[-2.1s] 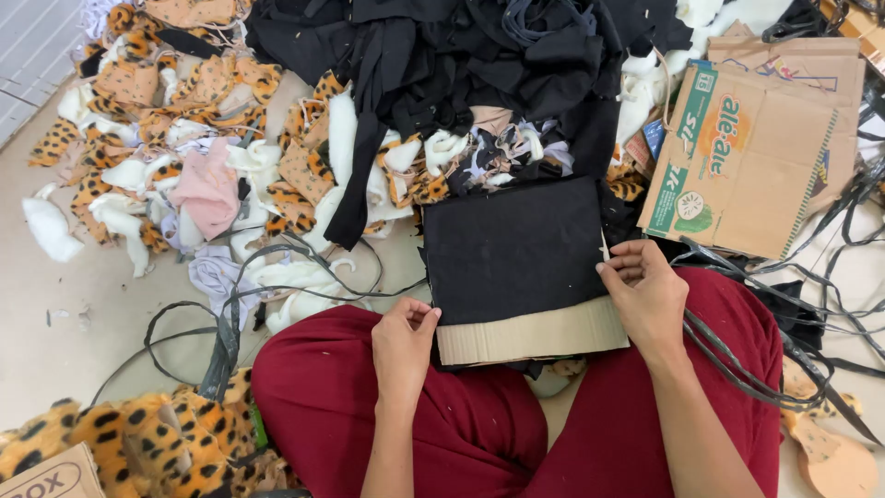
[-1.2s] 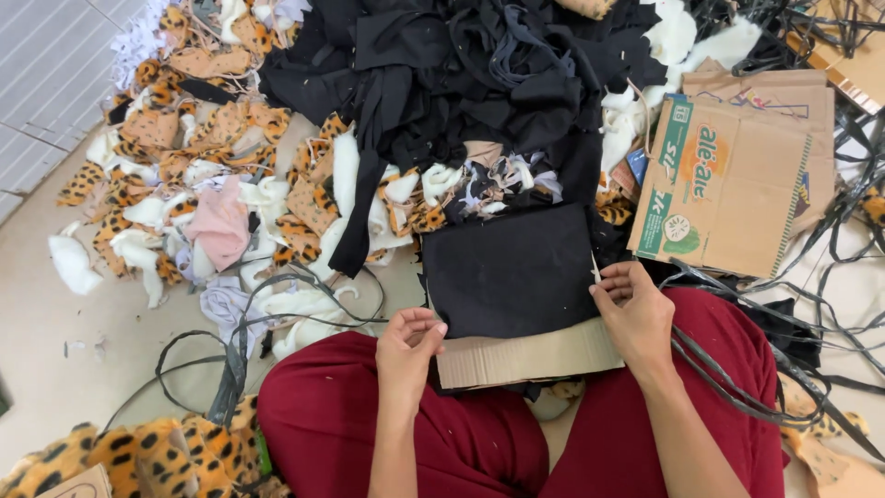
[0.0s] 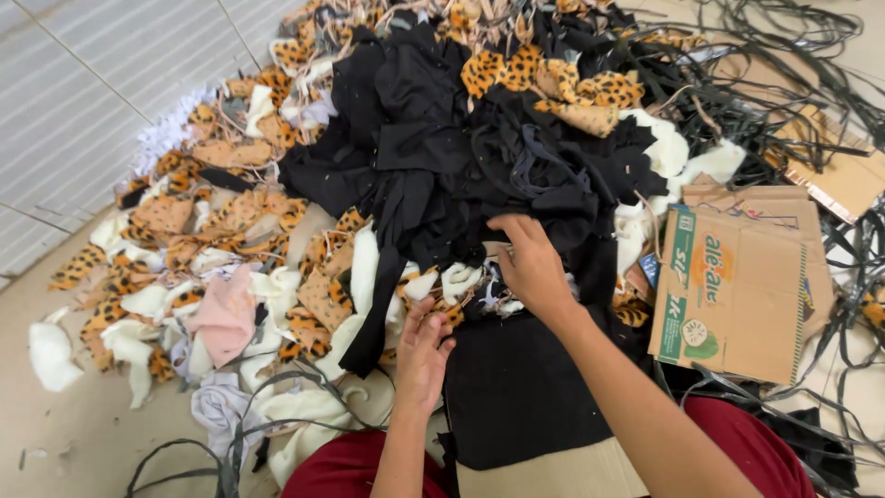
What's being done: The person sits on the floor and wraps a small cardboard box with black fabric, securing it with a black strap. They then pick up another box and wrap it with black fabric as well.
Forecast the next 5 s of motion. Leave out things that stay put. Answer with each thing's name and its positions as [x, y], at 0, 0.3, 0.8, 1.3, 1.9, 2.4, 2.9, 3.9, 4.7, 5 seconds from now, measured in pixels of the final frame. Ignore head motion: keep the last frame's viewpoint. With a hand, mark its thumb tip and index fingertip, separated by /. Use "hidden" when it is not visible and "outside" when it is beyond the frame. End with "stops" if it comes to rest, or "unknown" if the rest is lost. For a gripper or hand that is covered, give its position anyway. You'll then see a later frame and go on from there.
small black fabric strip: [422, 147] [422, 147] [422, 143] [427, 245] [412, 224] [476, 128] [585, 475] [542, 472] [554, 476] [561, 475]
left hand: [436, 319]/[432, 301] [430, 307]/[426, 294] [424, 301]/[420, 288] [427, 291]/[425, 271] [421, 295]/[419, 274] [391, 305]/[391, 282] [572, 447]/[580, 448] [489, 471]/[458, 453] [500, 487]/[467, 460] [496, 491]/[475, 465]
right hand: [506, 251]/[492, 227] [505, 190]/[493, 157] [471, 159]/[471, 148] [482, 294]/[463, 279] [410, 217]/[413, 195] [513, 119]/[520, 107] [600, 443]/[603, 397] [634, 466]/[638, 416] [621, 481]/[629, 451] [646, 460]/[656, 435]

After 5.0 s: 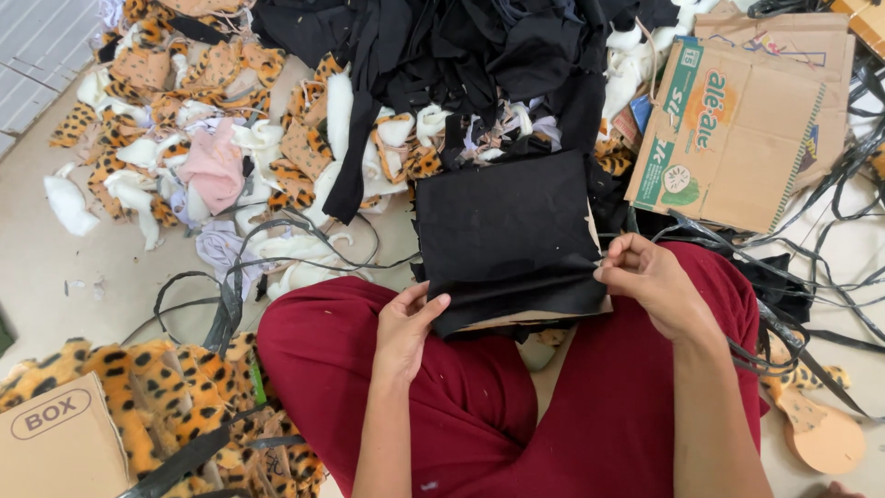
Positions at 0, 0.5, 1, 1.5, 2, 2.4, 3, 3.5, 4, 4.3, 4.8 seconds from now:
ale-ale printed cardboard sheet: [723, 134] [723, 134] [723, 134] [723, 134] [723, 134] [723, 134] [723, 134] [725, 140] [785, 111] [622, 133] [514, 247]
left hand: [452, 297]/[438, 281] [453, 295]/[427, 286] [443, 305]/[418, 283] [439, 305]/[412, 281] [492, 243]/[479, 207] [497, 236]/[479, 196] [542, 203]/[525, 170] [681, 169]/[663, 140] [706, 141]/[699, 113] [521, 197]/[512, 166] [432, 305]/[435, 279]
right hand: [592, 275]/[607, 256] [600, 276]/[620, 242] [598, 280]/[614, 248] [598, 277]/[612, 246] [519, 229]/[526, 189] [503, 232]/[515, 191] [585, 181]/[610, 141] [752, 206]/[790, 197] [841, 179]/[879, 172] [729, 184]/[751, 167] [598, 284]/[608, 274]

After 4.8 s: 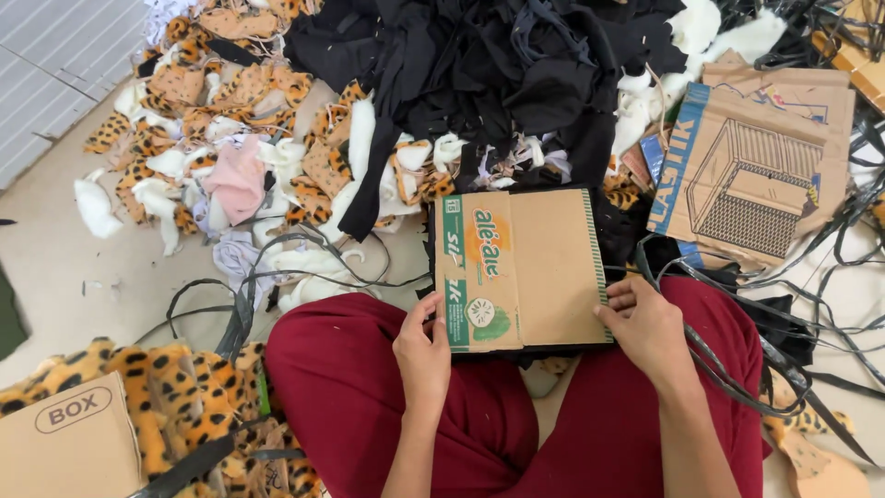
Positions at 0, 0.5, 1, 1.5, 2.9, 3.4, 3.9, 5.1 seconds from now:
ale-ale printed cardboard sheet: [519, 270] [520, 271] [517, 267] [523, 248] [509, 268] stops
black plastic tying strap: [401, 284] [401, 284] [401, 284] [401, 284] [381, 284] [398, 255] [516, 229] [521, 236]
left hand: [437, 321]/[441, 296] [443, 318]/[421, 290] [469, 263]/[431, 278] [466, 245]/[452, 269] [409, 273]/[411, 288] [404, 259]/[411, 262] [509, 236]/[517, 241] [513, 239]/[521, 249]
right hand: [599, 310]/[608, 301] [597, 306]/[610, 279] [569, 272]/[613, 245] [556, 242]/[573, 266] [529, 271]/[559, 219] [467, 292]/[477, 251] [497, 299]/[504, 253] [613, 240]/[622, 231]

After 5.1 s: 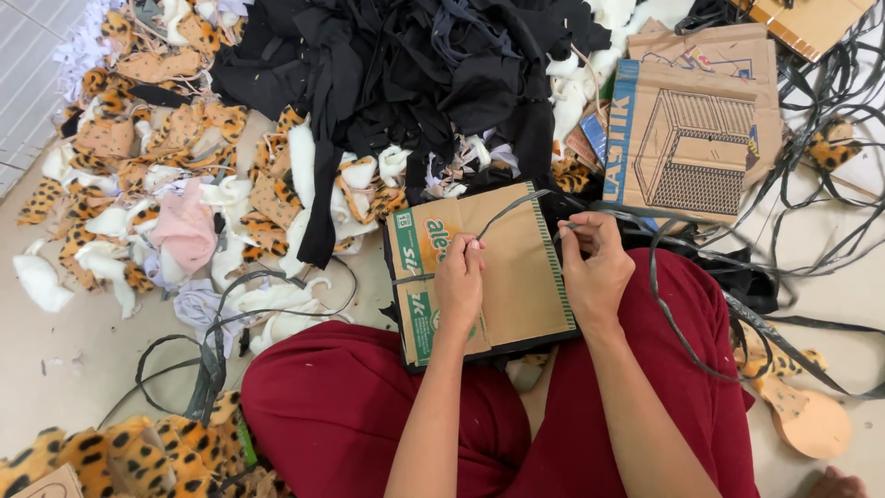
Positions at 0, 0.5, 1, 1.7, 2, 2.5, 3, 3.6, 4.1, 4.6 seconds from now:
black plastic tying strap: [477, 241] [476, 253] [464, 253] [477, 253] [489, 257] [477, 256] [479, 257] [484, 264] [480, 261] [486, 268]
left hand: [472, 243]/[483, 252] [484, 253]/[490, 255] [480, 255]/[491, 268] [485, 254]/[487, 253] [478, 250]/[488, 250] [458, 271]/[450, 271] [478, 264]/[480, 279] [478, 265]/[481, 260] [475, 265]/[471, 256] [499, 281]/[483, 275]
right hand: [568, 229]/[574, 220] [472, 253]/[464, 249] [467, 219]/[446, 229] [508, 256]/[493, 252] [494, 232]/[500, 248] [502, 245]/[513, 250] [504, 246]/[512, 249] [493, 267]/[499, 267] [484, 251]/[487, 251] [492, 260]/[489, 276]

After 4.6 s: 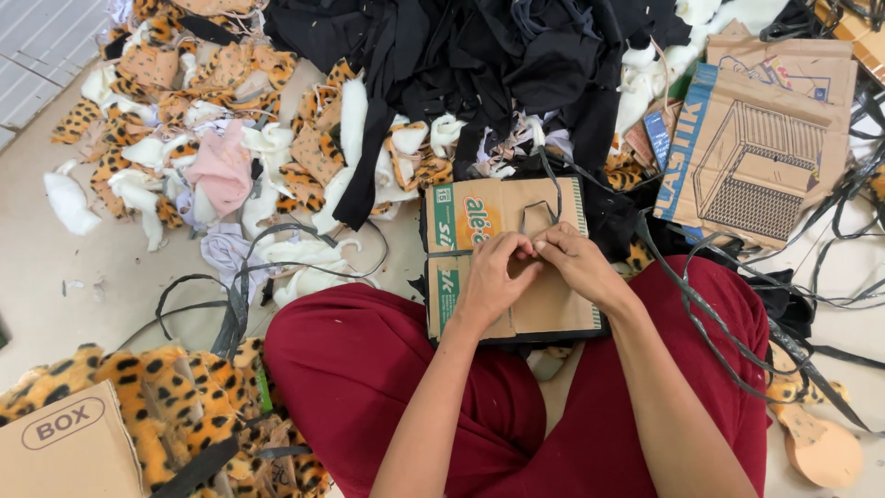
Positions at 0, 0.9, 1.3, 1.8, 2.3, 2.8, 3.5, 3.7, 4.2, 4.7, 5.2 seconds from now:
stack of black fabric and cardboard: [512, 261] [512, 261] [520, 249] [507, 238] [512, 241] [499, 243] [496, 267] [485, 261] [500, 252] [498, 246] [517, 306]
ale-ale printed cardboard sheet: [512, 256] [512, 256] [519, 238] [506, 201] [510, 221] [497, 229] [496, 264] [485, 258] [500, 248] [495, 243] [517, 306]
black plastic tying strap: [532, 250] [524, 247] [526, 220] [514, 183] [518, 197] [504, 213] [509, 261] [496, 277] [507, 255] [497, 262] [513, 316]
left hand: [544, 266]/[529, 257] [534, 373]/[544, 287] [530, 322]/[552, 266] [520, 272]/[527, 223] [518, 306]/[529, 253] [482, 324]/[459, 337] [424, 329]/[431, 306] [399, 281]/[410, 279] [441, 235]/[429, 234] [436, 233]/[434, 242] [449, 272]/[451, 257]
right hand: [539, 243]/[532, 260] [583, 224]/[573, 205] [589, 213]/[582, 247] [602, 236]/[588, 257] [596, 213]/[559, 235] [574, 258]/[556, 236] [669, 200]/[593, 205] [620, 245]/[586, 223] [585, 277]/[594, 202] [627, 219]/[620, 210] [594, 219]/[574, 219]

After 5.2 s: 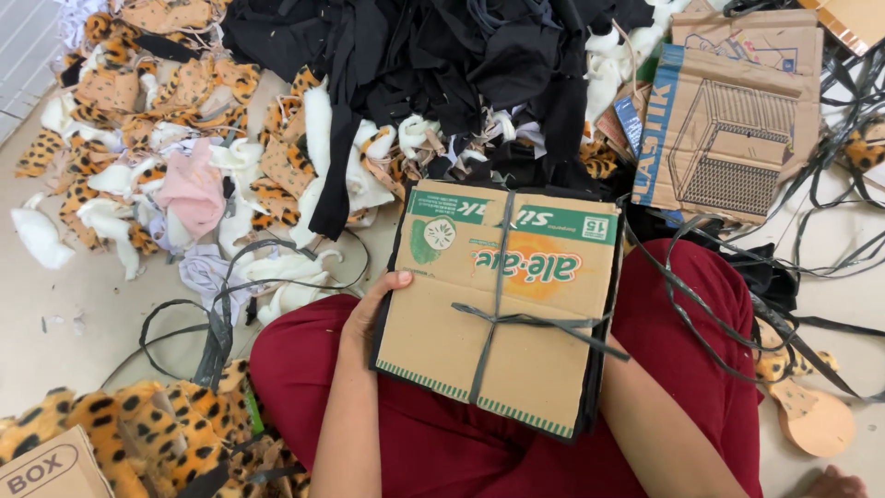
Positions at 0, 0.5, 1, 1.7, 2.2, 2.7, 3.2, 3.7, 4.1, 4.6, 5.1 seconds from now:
stack of black fabric and cardboard: [499, 307] [490, 267] [494, 261] [493, 262] [492, 265] [493, 265] [489, 260] [489, 260] [489, 260] [485, 260] [491, 266]
ale-ale printed cardboard sheet: [499, 307] [490, 267] [494, 258] [495, 258] [494, 262] [495, 262] [489, 256] [489, 256] [489, 256] [485, 257] [491, 264]
black plastic tying strap: [495, 318] [493, 281] [505, 270] [505, 272] [504, 273] [505, 275] [503, 266] [503, 266] [503, 266] [501, 269] [496, 270]
long looped black plastic strap: [691, 297] [691, 297] [691, 297] [691, 297] [691, 297] [691, 297] [691, 297] [703, 307] [721, 247] [683, 307] [683, 307]
left hand: [424, 281]/[427, 263] [421, 259]/[417, 242] [441, 253]/[424, 233] [442, 259]/[401, 244] [355, 273]/[356, 273] [373, 262]/[374, 255] [385, 249]/[357, 228] [403, 253]/[391, 233] [423, 254]/[416, 232] [426, 265]/[393, 263] [416, 272]/[396, 268]
right hand: [571, 212]/[552, 212] [595, 211]/[554, 219] [524, 232]/[554, 214] [520, 222]/[562, 208] [565, 227]/[601, 205] [531, 247]/[560, 244] [593, 222]/[596, 194] [645, 223]/[658, 203] [779, 202]/[789, 189] [548, 249]/[571, 226] [542, 260]/[543, 246]

